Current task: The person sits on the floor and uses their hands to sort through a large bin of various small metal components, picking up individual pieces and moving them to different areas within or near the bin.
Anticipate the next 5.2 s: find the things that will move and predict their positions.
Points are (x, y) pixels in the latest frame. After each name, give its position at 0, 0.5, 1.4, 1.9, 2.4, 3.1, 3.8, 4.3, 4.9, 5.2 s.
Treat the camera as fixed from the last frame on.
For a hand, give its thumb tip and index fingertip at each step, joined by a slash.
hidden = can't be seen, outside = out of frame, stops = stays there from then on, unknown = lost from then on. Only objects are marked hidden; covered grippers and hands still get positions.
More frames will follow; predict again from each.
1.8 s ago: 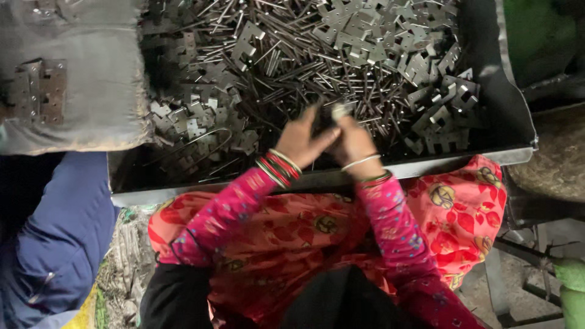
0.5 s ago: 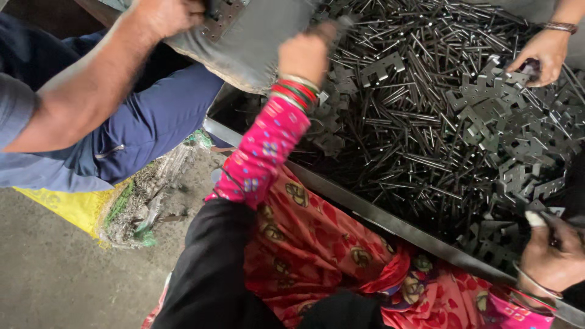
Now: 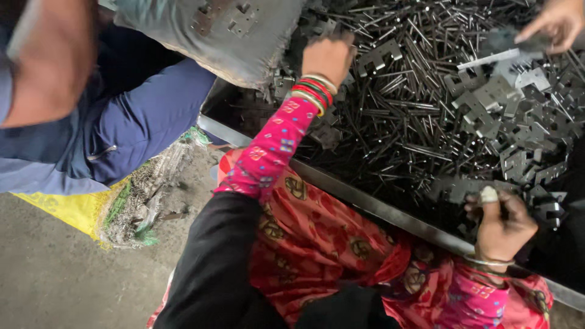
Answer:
notched steel hinge leaf: (460, 190) (499, 204) (483, 188) (477, 183) (319, 18) (249, 25) hidden hidden hidden hidden
notched steel hinge leaf: hidden (321, 49) (407, 84) (425, 119) (308, 15) (236, 21) hidden hidden hidden hidden
notched steel hinge leaf: hidden hidden hidden hidden (487, 214) (513, 197) (456, 165) (463, 156) (408, 155) (306, 21)
notched steel hinge leaf: hidden hidden hidden hidden hidden hidden (334, 96) (372, 95) (410, 135) (297, 16)
left hand: (342, 54)/(337, 46) (327, 65)/(331, 62) (392, 96)/(404, 78) (406, 129)/(419, 113) (314, 38)/(310, 29) (353, 98)/(352, 95) (337, 122)/(330, 108) (386, 95)/(380, 80) (395, 148)/(404, 122) (308, 31)/(304, 22)
right hand: (490, 197)/(491, 195) (489, 196)/(484, 187) (497, 175)/(481, 168) (459, 178)/(474, 174) (471, 212)/(490, 214) (545, 216)/(546, 217) (439, 158)/(446, 157) (446, 151)/(453, 150) (420, 158)/(415, 146) (485, 198)/(499, 195)

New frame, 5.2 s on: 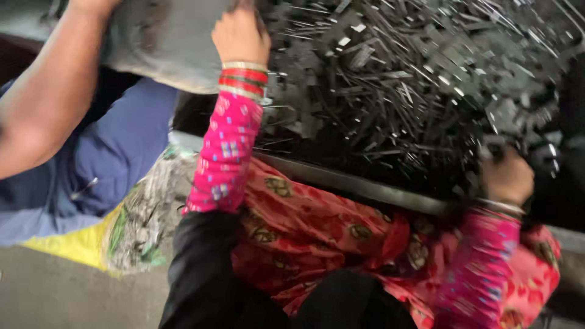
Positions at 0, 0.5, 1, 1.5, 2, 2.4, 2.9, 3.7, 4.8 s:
notched steel hinge leaf: (251, 9) (191, 18) (191, 18) (191, 18) (191, 18) (191, 18) (191, 18) hidden hidden
notched steel hinge leaf: (240, 6) (177, 14) (177, 14) (177, 14) (177, 14) (177, 14) (177, 14) hidden hidden
notched steel hinge leaf: hidden (458, 176) (542, 194) (392, 120) (396, 127) (482, 143) (463, 155) (399, 70) (193, 16)
notched steel hinge leaf: hidden hidden hidden (298, 69) (302, 67) (327, 45) (385, 78) (394, 66) (179, 13)
left hand: (256, 20)/(249, 12) (285, 36)/(270, 38) (316, 118)/(309, 108) (311, 106)/(298, 73) (314, 104)/(299, 87) (314, 57)/(309, 44) (367, 81)/(370, 71) (359, 88)/(371, 65) (313, 116)/(314, 99)
right hand: (479, 154)/(493, 148) (474, 167)/(478, 163) (554, 191)/(553, 176) (385, 131)/(401, 126) (390, 135)/(404, 132) (465, 130)/(469, 132) (474, 140)/(466, 131) (498, 159)/(510, 164) (557, 178)/(565, 163)

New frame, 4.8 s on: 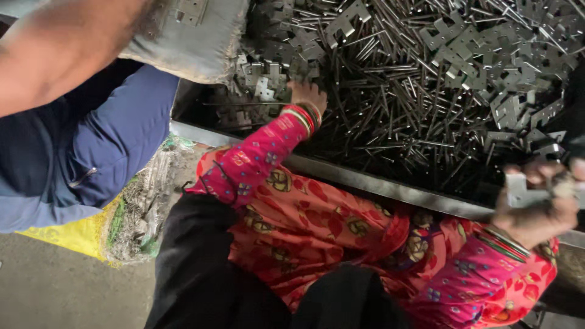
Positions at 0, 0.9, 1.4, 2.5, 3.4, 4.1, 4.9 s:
two-pronged metal hook tool: hidden hidden hidden (259, 119) (278, 122) (289, 118) (349, 120)
notched steel hinge leaf: (537, 191) (494, 155) (418, 149) hidden (186, 12) stops
notched steel hinge leaf: (304, 78) (326, 95) (367, 84) hidden (172, 15) stops
left hand: (314, 114)/(316, 97) (325, 106)/(324, 94) (365, 87)/(366, 71) (224, 11)/(218, 12) (280, 142)/(272, 122) (282, 125)/(281, 124) (336, 125)/(320, 72)
right hand: (561, 182)/(569, 167) (490, 143)/(491, 142) (420, 140)/(406, 129) (348, 151)/(354, 142) (348, 152)/(354, 147) (297, 103)/(303, 100) (411, 114)/(406, 117)

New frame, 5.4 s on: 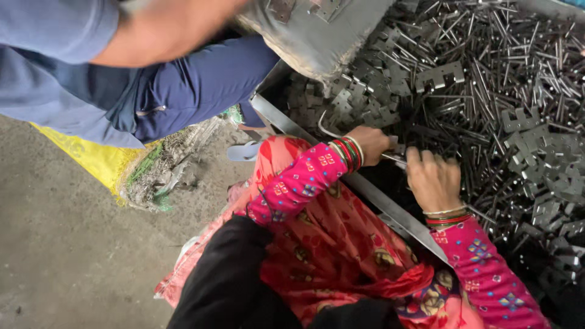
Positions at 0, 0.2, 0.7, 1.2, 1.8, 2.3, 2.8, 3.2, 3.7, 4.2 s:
two-pronged metal hook tool: (388, 155) (373, 153) (370, 148) (367, 143) (454, 193) (436, 187) (435, 186) (446, 179) (519, 199) (516, 198)
handful of steel hinge leaves: hidden hidden (346, 93) (339, 82) (341, 79) (354, 79) (346, 73) (358, 73) (430, 133) (427, 129)
left hand: (378, 153)/(387, 149) (380, 139)/(379, 135) (362, 114)/(361, 101) (348, 98)/(355, 84) (363, 111)/(349, 100) (374, 117)/(368, 81) (359, 95)/(346, 80) (369, 93)/(363, 81) (434, 122)/(437, 113) (410, 160)/(408, 159)
right hand: (403, 166)/(416, 154) (385, 164)/(391, 139) (351, 133)/(352, 124) (398, 146)/(390, 134) (480, 235)/(490, 209) (430, 223)/(452, 210) (427, 218)/(453, 209) (429, 216)/(453, 209) (456, 219)/(475, 221) (455, 218)/(472, 221)

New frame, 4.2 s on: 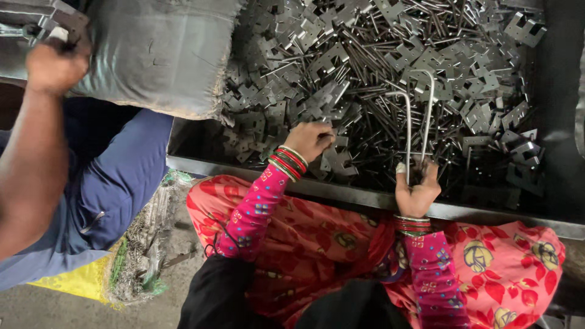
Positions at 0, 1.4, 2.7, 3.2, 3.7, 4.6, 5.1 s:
two-pronged metal hook tool: (418, 128) (377, 109) (477, 82) (478, 79) (433, 109) (467, 106) (482, 80)
left hand: (332, 139)/(331, 138) (361, 143)/(366, 138) (445, 90)/(463, 64) (457, 96)/(460, 78) (428, 102)/(436, 83) (439, 112)/(453, 88) (470, 78)/(464, 64)
right hand: (401, 165)/(416, 159) (375, 159)/(366, 158) (550, 184)/(578, 192) (546, 184)/(579, 192) (548, 185)/(574, 191) stops

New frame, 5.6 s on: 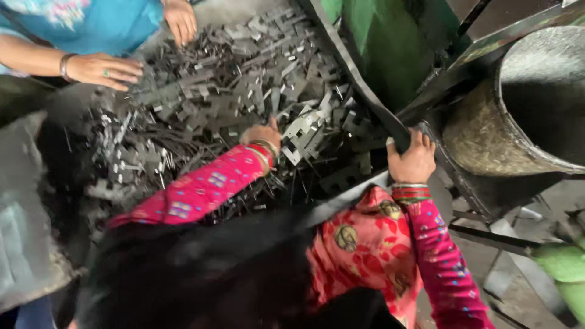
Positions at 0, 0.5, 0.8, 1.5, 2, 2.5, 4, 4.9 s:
two-pronged metal hook tool: (285, 114) (218, 168) (336, 124) (262, 160) (344, 156) (328, 157) (317, 123) (311, 124)
left hand: (269, 135)/(270, 111) (189, 204)/(197, 165) (306, 142)/(315, 116) (218, 177)/(237, 148) (315, 158)/(330, 137) (305, 158)/(317, 142) (285, 136)/(281, 118) (272, 151)/(278, 138)
right hand: (390, 141)/(410, 131) (389, 144)/(413, 132) (390, 147)/(411, 136) (395, 143)/(413, 133) (407, 137)/(413, 135) (406, 135)/(415, 132) (395, 142)/(413, 135) (396, 148)/(417, 139)

